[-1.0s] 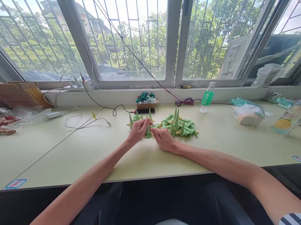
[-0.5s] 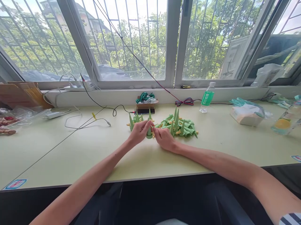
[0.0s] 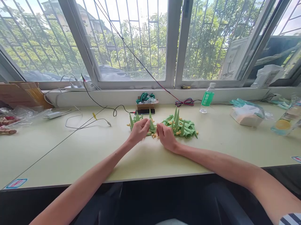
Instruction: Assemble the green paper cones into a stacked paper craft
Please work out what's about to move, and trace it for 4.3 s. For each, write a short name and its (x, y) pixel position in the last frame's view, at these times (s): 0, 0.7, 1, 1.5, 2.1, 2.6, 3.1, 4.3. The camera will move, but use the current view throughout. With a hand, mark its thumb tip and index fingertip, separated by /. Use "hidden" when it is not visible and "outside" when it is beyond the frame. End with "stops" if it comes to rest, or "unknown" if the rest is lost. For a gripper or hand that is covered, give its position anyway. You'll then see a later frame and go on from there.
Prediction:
green paper cone: (152, 126) (154, 130) (154, 134) (154, 128) (154, 128) (155, 129) (155, 127) (154, 131)
left hand: (151, 120)/(150, 128) (154, 125)/(155, 126) (156, 129)/(154, 124) (149, 118)/(149, 128) (151, 121)/(155, 139) (155, 130)/(153, 133) (156, 136)/(156, 132) (157, 135)/(158, 135)

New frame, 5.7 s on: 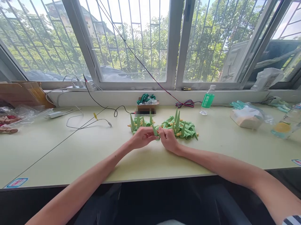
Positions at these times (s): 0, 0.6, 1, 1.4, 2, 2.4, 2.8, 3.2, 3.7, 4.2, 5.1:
green paper cone: (155, 131) (155, 132) (156, 126) (156, 126) (155, 126) (156, 125) (156, 125) (156, 125) stops
left hand: (159, 138)/(157, 138) (157, 136)/(153, 141) (157, 129)/(154, 136) (155, 127)/(153, 137) (156, 128)/(153, 137) (156, 128)/(153, 137) (155, 128)/(153, 137) (156, 127)/(154, 135) (156, 127)/(154, 136) (156, 128)/(153, 136) (155, 127)/(153, 132)
right hand: (159, 127)/(164, 138) (159, 130)/(162, 139) (154, 133)/(160, 140) (153, 135)/(159, 140) (152, 135)/(159, 141) (152, 135)/(159, 141) (152, 136)/(159, 141) (152, 134)/(159, 139) (152, 135)/(159, 140) (152, 135)/(158, 140) (153, 132)/(158, 138)

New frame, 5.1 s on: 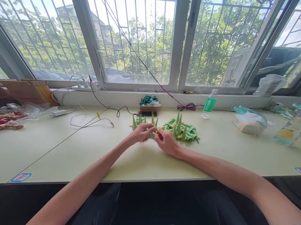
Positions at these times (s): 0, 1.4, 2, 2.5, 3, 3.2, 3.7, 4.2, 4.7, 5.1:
green paper cone: (156, 126) (150, 133) (149, 135) (149, 135) (150, 134) (150, 134) (149, 130) stops
left hand: (157, 128)/(154, 133) (151, 136)/(149, 135) (155, 131)/(151, 133) (155, 133)/(152, 133) (156, 135)/(152, 136) (156, 134)/(151, 137) (154, 128)/(149, 133) stops
right hand: (154, 134)/(160, 139) (158, 138)/(157, 136) (158, 139)/(158, 138) (158, 137)/(159, 137) (159, 134)/(158, 135) (159, 133)/(158, 135) (159, 132)/(157, 134) (160, 130)/(158, 131) (157, 132)/(155, 130) (157, 132)/(154, 131)

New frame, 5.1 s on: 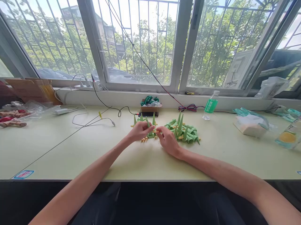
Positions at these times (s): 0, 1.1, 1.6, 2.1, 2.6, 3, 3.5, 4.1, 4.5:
right hand: (158, 133)/(155, 132) (156, 133)/(155, 134) (155, 134)/(155, 134) (155, 134)/(155, 135) (154, 135)/(155, 135) (154, 134)/(157, 139) stops

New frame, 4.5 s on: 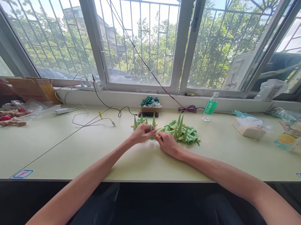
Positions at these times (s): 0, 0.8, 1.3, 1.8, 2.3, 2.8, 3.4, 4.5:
green paper cone: (151, 133) (151, 133) (152, 133) (152, 132) (152, 132) (152, 132) (152, 131) (143, 116)
left hand: (158, 131)/(153, 136) (158, 132)/(153, 136) (158, 131)/(153, 136) (158, 132)/(153, 136) (158, 132)/(149, 137) (158, 132)/(153, 137) (158, 134)/(153, 138) (148, 118)/(148, 120)

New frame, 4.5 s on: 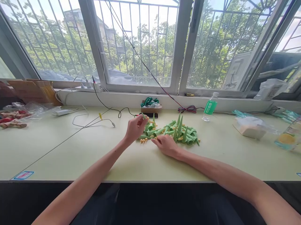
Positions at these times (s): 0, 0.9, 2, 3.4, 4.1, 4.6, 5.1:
green paper cone: (143, 117) (137, 114) (141, 118) stops
green paper cone: (159, 131) (159, 131) (159, 131) (155, 125) (156, 127) stops
left hand: (148, 119)/(148, 121) (140, 114)/(140, 115) (153, 131)/(153, 133) (152, 128)/(155, 125) (153, 130)/(155, 128) (154, 131)/(155, 130) (154, 132)/(154, 131)
right hand: (152, 139)/(158, 146) (153, 139)/(157, 146) (153, 140)/(157, 145) (153, 141)/(156, 137) (153, 143)/(153, 138) (154, 143)/(156, 141) (156, 141)/(158, 141)

